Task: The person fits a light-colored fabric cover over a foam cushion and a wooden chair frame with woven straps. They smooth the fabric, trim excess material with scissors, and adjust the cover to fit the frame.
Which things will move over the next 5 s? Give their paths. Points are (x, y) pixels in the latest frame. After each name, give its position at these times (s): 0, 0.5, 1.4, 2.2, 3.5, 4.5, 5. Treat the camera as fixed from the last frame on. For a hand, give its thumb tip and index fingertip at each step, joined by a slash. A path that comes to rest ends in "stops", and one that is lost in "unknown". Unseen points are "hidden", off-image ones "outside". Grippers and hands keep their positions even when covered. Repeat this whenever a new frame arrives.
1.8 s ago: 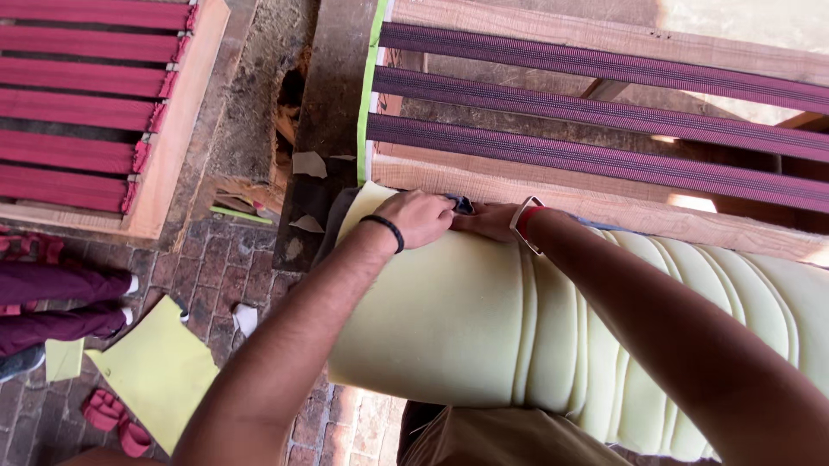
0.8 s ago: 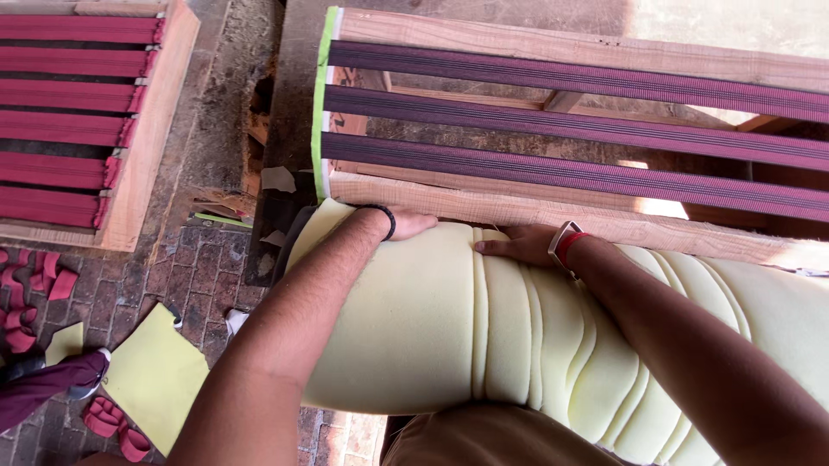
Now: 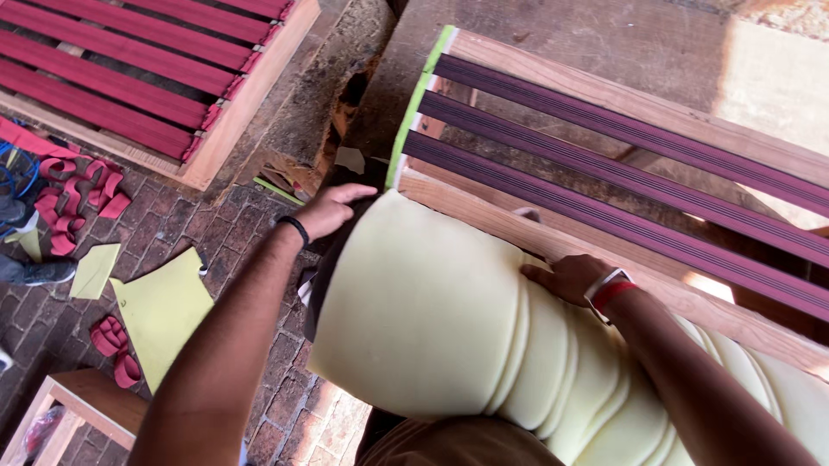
light grey foam-backed fabric cover: (544, 356) (527, 366) (589, 274) (569, 268) (596, 317) (576, 292) (594, 292)
left hand: (353, 211)/(377, 187) (414, 219)/(410, 217) (436, 255)/(421, 159) (409, 148)/(416, 139) (572, 371)/(586, 328) outside/(803, 431) (771, 351)/(809, 310)
right hand: (523, 270)/(545, 278) (419, 348)/(431, 258) (660, 141)/(698, 122) (450, 289)/(476, 261) (619, 354)/(622, 335) outside outside

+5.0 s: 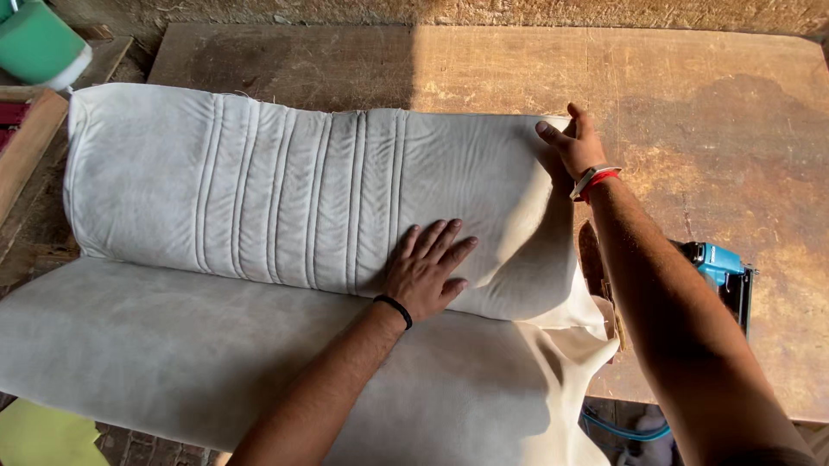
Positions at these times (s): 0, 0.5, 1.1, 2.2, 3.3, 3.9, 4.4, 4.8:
light grey foam-backed fabric cover: (317, 278) (307, 272) (337, 274) (287, 254) (317, 323) (341, 319) (377, 271) (288, 204)
wooden chair frame with woven straps: hidden hidden hidden hidden hidden (322, 328) (354, 291) (271, 244)
left hand: (466, 284)/(476, 241) (430, 253)/(427, 208) (325, 202)/(325, 161) (181, 121)/(176, 124) (217, 133)/(217, 125) (200, 122)/(193, 127) (191, 147)/(198, 158) (134, 213)/(155, 197)
right hand: (538, 125)/(573, 108) (530, 117)/(540, 131) (326, 203)/(337, 153) (188, 127)/(218, 103) outside (311, 411)/(308, 391) (407, 400)/(404, 377) (325, 214)/(392, 230)

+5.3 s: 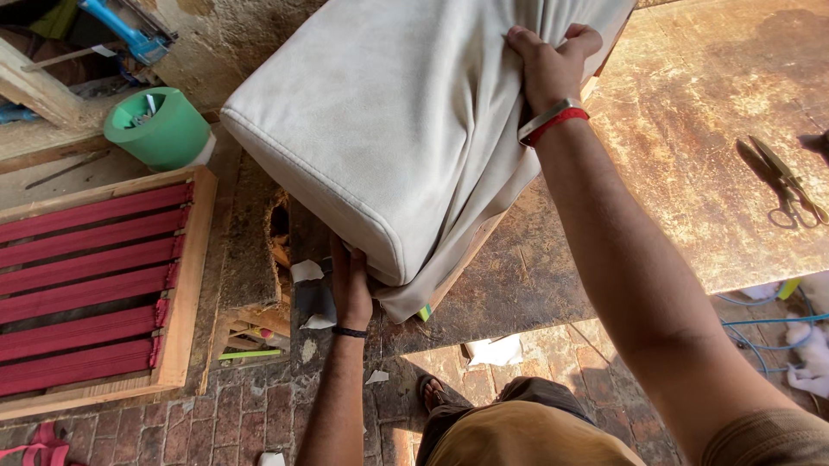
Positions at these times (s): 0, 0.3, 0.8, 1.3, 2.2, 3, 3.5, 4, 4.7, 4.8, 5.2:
light grey foam-backed fabric cover: (414, 116) (409, 106) (404, 78) (390, 80) (346, 82) (343, 105) (342, 100) (331, 119) (322, 129) (320, 134) (350, 108)
wooden chair frame with woven straps: (460, 246) (483, 205) (475, 167) (481, 134) stops
left hand: (354, 251)/(333, 223) (430, 275)/(404, 275) (311, 263)/(307, 259) (350, 247)/(333, 237) (279, 166)/(285, 148) (304, 207)/(282, 181) (355, 289)/(331, 278) (413, 322)/(414, 313) (451, 325)/(452, 320) (453, 324)/(455, 320) (478, 295)/(463, 278)
right hand: (517, 25)/(568, 23) (519, 38)/(543, 30) (539, 46)/(516, 79) (523, 63)/(523, 104) outside outside (473, 187)/(467, 180) (455, 173)/(442, 177) (443, 162)/(421, 162) (440, 166)/(422, 164) (498, 224)/(494, 214)

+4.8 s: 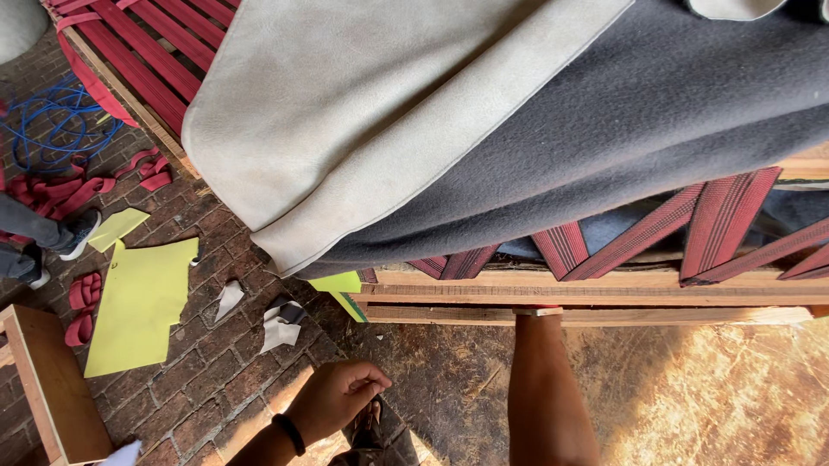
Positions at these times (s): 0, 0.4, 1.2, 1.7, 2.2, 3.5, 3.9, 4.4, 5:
light grey foam-backed fabric cover: (466, 123) (499, 121) (517, 119) (496, 101) (546, 113) (589, 87) (586, 85) (607, 65) (571, 78)
left hand: (377, 388)/(384, 387) (424, 395)/(430, 366) (448, 333)/(450, 331) (437, 340)/(443, 335) (587, 394)/(614, 379) (555, 354)/(567, 351) (549, 385)/(554, 375) (577, 426)/(578, 420) (554, 411)/(555, 404)
right hand: (548, 251)/(535, 233) (534, 359)/(542, 345) (573, 338)/(561, 325) (628, 342)/(620, 343) (641, 376)/(629, 376) (730, 265)/(733, 276) (717, 268)/(727, 272) (743, 278)/(722, 283) (729, 264)/(728, 282)

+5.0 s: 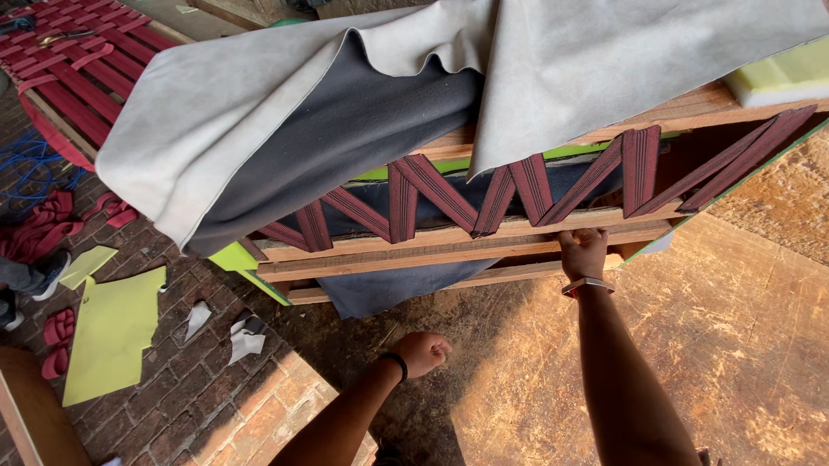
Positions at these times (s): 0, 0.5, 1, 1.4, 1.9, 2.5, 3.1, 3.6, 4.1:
light grey foam-backed fabric cover: (414, 104) (428, 93) (411, 78) (403, 23) outside (383, 9) (401, 13) (392, 11) (400, 11)
wooden chair frame with woven straps: (479, 227) (479, 227) (483, 199) (472, 163) (473, 160) (467, 169) (443, 158) (437, 166) (444, 170)
left hand: (441, 356)/(446, 352) (376, 225)/(372, 208) (351, 150)/(344, 95) (332, 75)/(344, 31) (332, 40)/(351, 5) (365, 68)/outside (529, 148)/(540, 100) (521, 149)/(528, 105) (521, 148)/(528, 105)
right hand: (561, 229)/(565, 243) (562, 222)/(562, 230) (559, 223)/(561, 227) (473, 228)/(490, 197) (462, 220)/(486, 188) (467, 233)/(486, 208) (461, 234)/(478, 205) stops

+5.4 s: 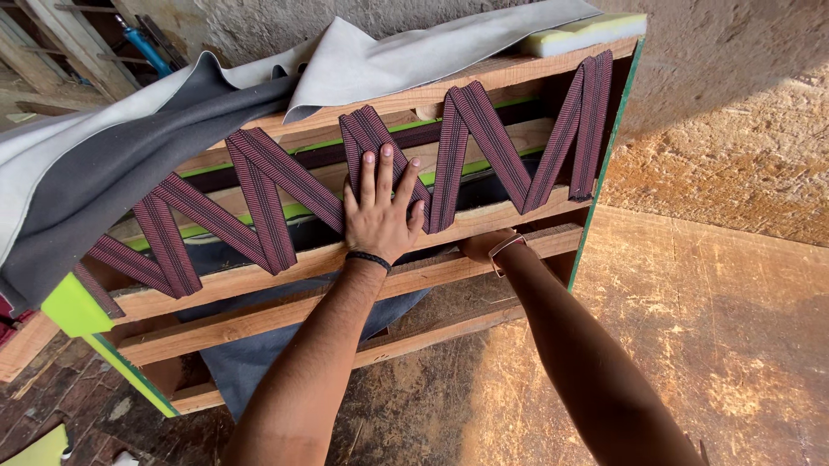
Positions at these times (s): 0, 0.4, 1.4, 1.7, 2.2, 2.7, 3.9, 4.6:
light grey foam-backed fabric cover: (259, 91) (264, 95) (264, 97) (242, 102) (220, 114) (226, 113) (255, 103) (270, 107)
wooden chair frame with woven straps: (356, 233) (360, 231) (359, 234) (355, 237) (348, 240) (352, 254) stops
left hand: (419, 200)/(415, 160) (420, 197)/(413, 157) (422, 198)/(417, 158) (421, 200)/(417, 161) (421, 223)/(416, 186) (410, 274)/(416, 272) (431, 316)/(435, 318) (475, 269)/(461, 258)
right hand: (456, 232)/(459, 224) (455, 232)/(460, 222) (480, 239)/(485, 235) (499, 241)/(502, 235) (458, 281)/(484, 234) (466, 301)/(488, 241) (480, 255)/(454, 254) (512, 294)/(497, 271)

